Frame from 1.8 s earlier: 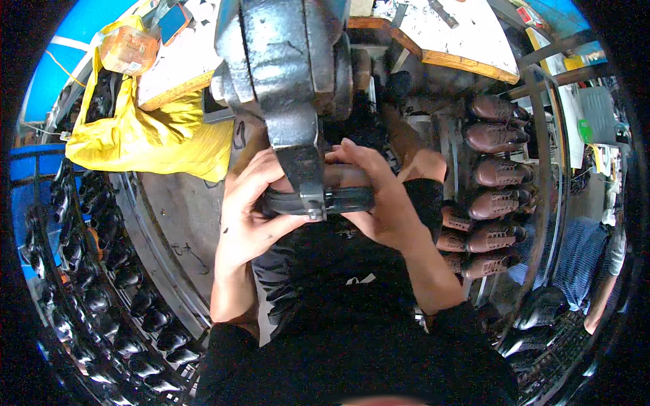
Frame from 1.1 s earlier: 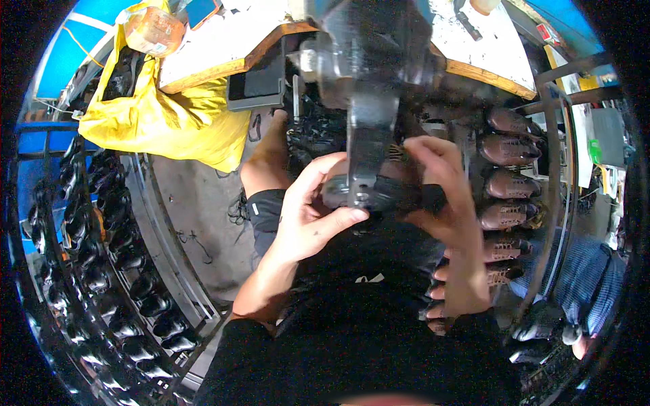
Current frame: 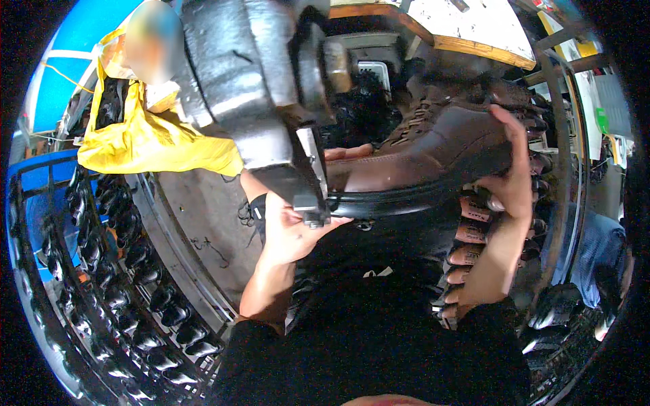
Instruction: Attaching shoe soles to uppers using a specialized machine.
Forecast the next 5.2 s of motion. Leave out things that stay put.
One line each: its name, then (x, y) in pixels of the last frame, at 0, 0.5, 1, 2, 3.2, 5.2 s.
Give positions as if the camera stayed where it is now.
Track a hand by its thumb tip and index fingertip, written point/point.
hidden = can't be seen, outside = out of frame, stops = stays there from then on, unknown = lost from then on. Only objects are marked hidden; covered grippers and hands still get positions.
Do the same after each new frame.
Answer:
brown leather lace-up shoe: (421, 157) (411, 144) (427, 214) (505, 286) stops
brown leather lace-up shoe: hidden hidden hidden (486, 318) (440, 170) (337, 186)
left hand: (361, 221)/(347, 155) (307, 213)/(293, 153) (392, 270)/(414, 255) (404, 262)/(419, 248) (369, 243)/(314, 149) (355, 221)/(336, 168)
right hand: (472, 178)/(493, 109) (498, 180)/(498, 70) (479, 202)/(469, 180) (468, 320)/(486, 325) (527, 176)/(516, 154) (359, 217)/(366, 155)

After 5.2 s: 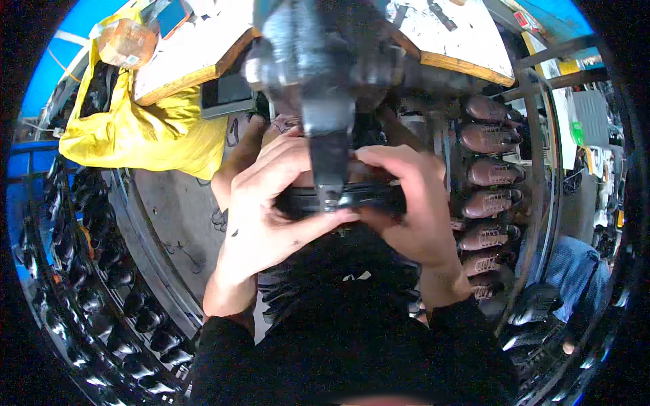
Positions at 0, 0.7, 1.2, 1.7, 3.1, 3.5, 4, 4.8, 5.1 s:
brown leather lace-up shoe: (335, 183) (350, 180) (339, 181) (386, 161) (407, 172) (341, 173) (327, 168) (353, 182) (346, 183)
left hand: (352, 217)/(336, 165) (365, 226)/(362, 164) (342, 227)/(333, 169) (316, 208)/(300, 151) (281, 207)/(266, 149) (222, 196)/(207, 160) (310, 221)/(280, 136) (346, 236)/(302, 151) (327, 242)/(283, 165)
right hand: (354, 214)/(365, 155) (329, 170)/(325, 137) (333, 189)/(333, 145) (440, 180)/(459, 115) (493, 167)/(507, 126) (421, 231)/(449, 130) (350, 223)/(360, 127) (387, 217)/(392, 173) (390, 215)/(390, 172)

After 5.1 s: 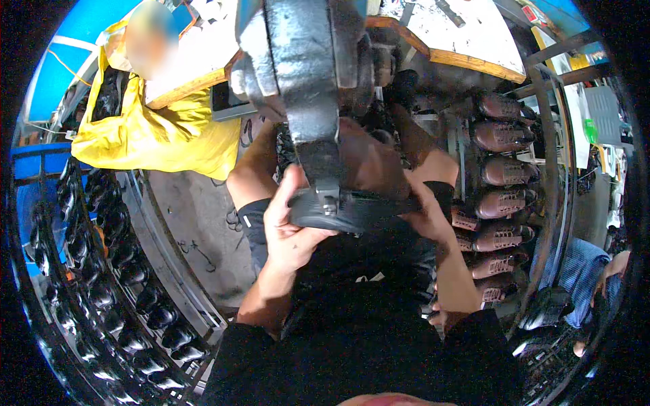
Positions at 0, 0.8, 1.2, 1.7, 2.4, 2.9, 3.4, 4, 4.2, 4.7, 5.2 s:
brown leather lace-up shoe: (357, 183) (375, 182) (424, 161) (336, 159) (477, 335) (476, 305) hidden hidden hidden hidden hidden
brown leather lace-up shoe: hidden hidden hidden hidden (480, 359) (469, 340) (486, 327) (415, 173) (414, 165) (315, 165) (283, 164)
left hand: (336, 243)/(291, 166) (346, 237)/(305, 166) (349, 222)/(291, 159) (227, 217)/(231, 179) (366, 208)/(372, 195) (363, 225)/(369, 212) (404, 255)/(418, 233) (367, 239)/(321, 151) (357, 225)/(307, 150) (261, 222)/(205, 159) (226, 210)/(191, 170)
right hand: (403, 215)/(402, 171) (426, 219)/(428, 178) (546, 163)/(542, 134) (408, 197)/(437, 125) (456, 349)/(467, 355) (450, 346)/(470, 351) (456, 350)/(479, 351) (479, 200)/(486, 172) (488, 178)/(491, 151) (436, 186)/(441, 117) (376, 186)/(387, 118)

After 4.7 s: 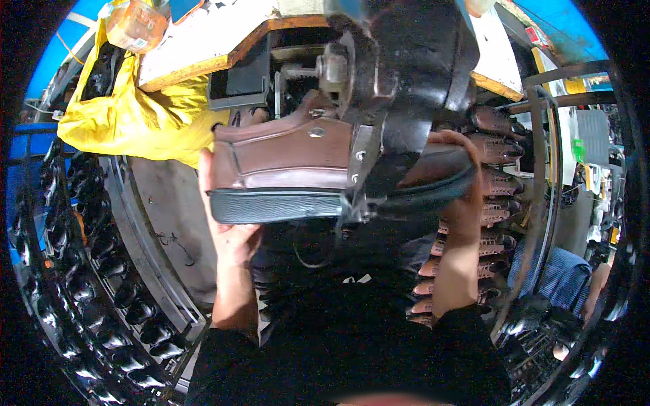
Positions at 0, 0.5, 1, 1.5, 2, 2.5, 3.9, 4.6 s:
brown leather lace-up shoe: (335, 167) (298, 164) (320, 173) (338, 185) (379, 179) (415, 165) (345, 197) (361, 183)
left hand: (262, 223)/(200, 151) (220, 208)/(181, 162) (319, 229)/(263, 144) (344, 225)/(333, 167) (349, 227)/(329, 166) (325, 214)/(299, 155) (342, 230)/(354, 147) (359, 249)/(315, 152)
right hand: (440, 195)/(446, 129) (385, 191)/(398, 126) (359, 209)/(373, 148) (362, 232)/(386, 157) (393, 211)/(407, 147) (484, 187)/(501, 123) (369, 238)/(382, 154) (368, 224)/(378, 176)

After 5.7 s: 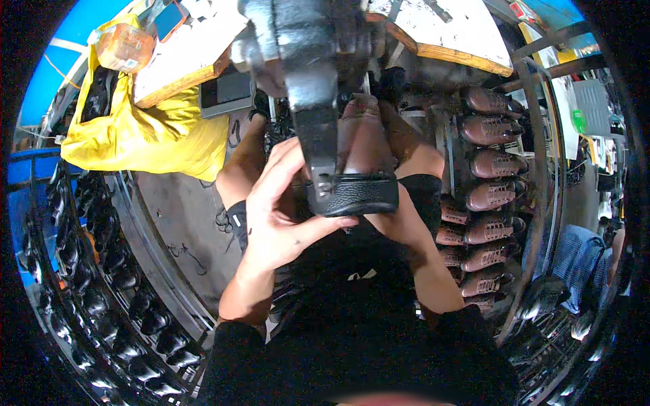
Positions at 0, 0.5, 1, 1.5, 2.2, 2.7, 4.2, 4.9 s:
brown leather lace-up shoe: (357, 162) (349, 164) (335, 170) (356, 173) (321, 175) (345, 175) (460, 320) (474, 325)
left hand: (355, 225)/(321, 143) (352, 229)/(320, 140) (336, 227)/(306, 158) (344, 230)/(308, 152) (318, 210)/(299, 174) (347, 217)/(351, 178) (449, 270)/(453, 260) (419, 259)/(428, 245)
right hand: (357, 207)/(363, 159) (318, 209)/(314, 176) (336, 199)/(334, 152) (416, 186)/(394, 130) (358, 188)/(363, 172) (398, 259)/(402, 250) (448, 329)/(446, 323) (437, 364)/(446, 367)

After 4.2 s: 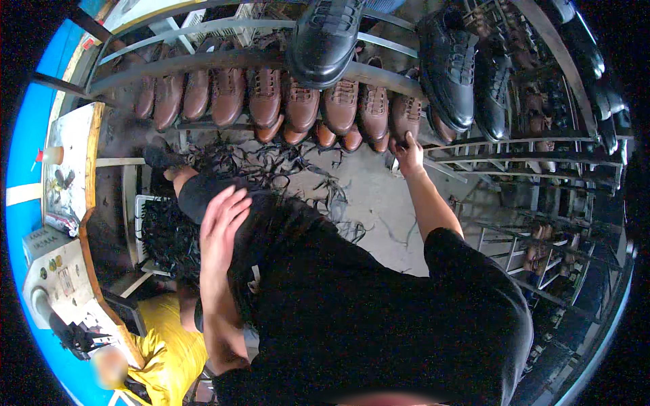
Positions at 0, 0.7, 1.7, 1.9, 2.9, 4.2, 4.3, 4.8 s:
brown leather lace-up shoe: (406, 114) (393, 113) hidden hidden hidden hidden hidden hidden
brown leather lace-up shoe: (442, 125) (425, 148) (123, 275) (114, 285) (123, 353) (116, 303) (110, 304) (110, 337)
left hand: (228, 208)/(232, 189) (212, 243)/(208, 224) (150, 330)/(116, 329) (148, 334)/(127, 329) (160, 374)/(153, 382) (142, 332)/(127, 331) (139, 337)/(126, 335) (155, 351)/(149, 344)
right hand: (410, 135)/(403, 135) (433, 178)/(444, 164) (140, 167)/(142, 163) (134, 178)/(133, 173) (137, 318)/(115, 304) (145, 243)/(110, 223) (130, 226)/(91, 213) (105, 295)/(78, 269)

